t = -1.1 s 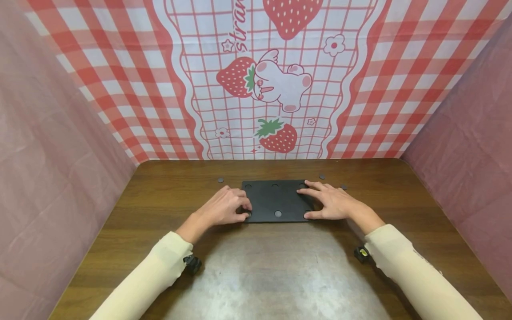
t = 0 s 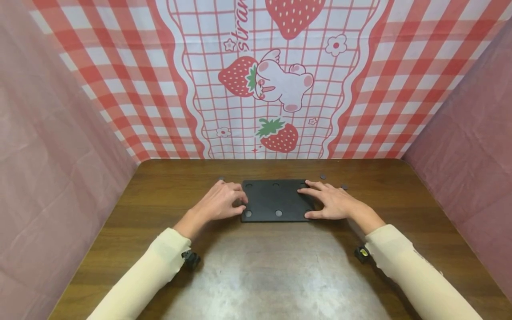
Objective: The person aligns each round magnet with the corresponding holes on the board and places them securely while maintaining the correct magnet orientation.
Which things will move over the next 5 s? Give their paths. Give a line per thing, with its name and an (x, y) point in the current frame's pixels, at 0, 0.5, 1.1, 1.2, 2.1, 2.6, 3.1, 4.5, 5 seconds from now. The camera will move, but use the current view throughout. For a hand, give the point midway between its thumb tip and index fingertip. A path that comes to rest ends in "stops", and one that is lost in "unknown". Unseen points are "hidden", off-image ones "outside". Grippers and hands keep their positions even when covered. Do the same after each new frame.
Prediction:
left hand: (250, 205) (245, 199) (241, 194) (240, 193) (235, 189) (234, 184) (235, 181) stops

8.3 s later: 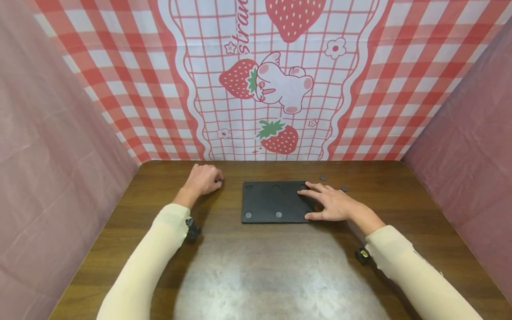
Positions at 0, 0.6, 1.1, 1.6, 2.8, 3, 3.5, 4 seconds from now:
round gray magnet: (220, 181) (221, 181) (224, 181) (229, 181) (241, 181) (243, 182) (247, 183) (249, 186)
left hand: (226, 180) (227, 180) (231, 180) (235, 180) (247, 181) (249, 181) (253, 184) (255, 186)

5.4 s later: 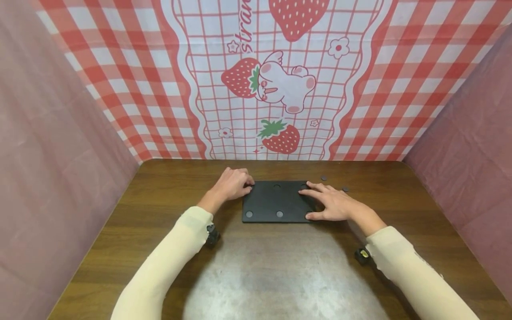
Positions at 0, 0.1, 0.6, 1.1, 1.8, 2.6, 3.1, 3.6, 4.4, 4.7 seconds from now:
left hand: (258, 186) (257, 187) (257, 186) (258, 184) (259, 189) (258, 193) (256, 197) (259, 200) stops
right hand: (307, 203) (307, 203) (306, 203) (307, 198) (308, 193) (316, 193) (322, 193) unknown

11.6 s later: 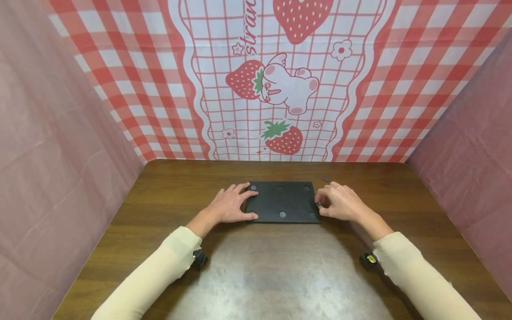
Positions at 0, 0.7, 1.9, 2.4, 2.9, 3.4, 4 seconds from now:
round gray magnet: (319, 205) (314, 210) (314, 214) stops

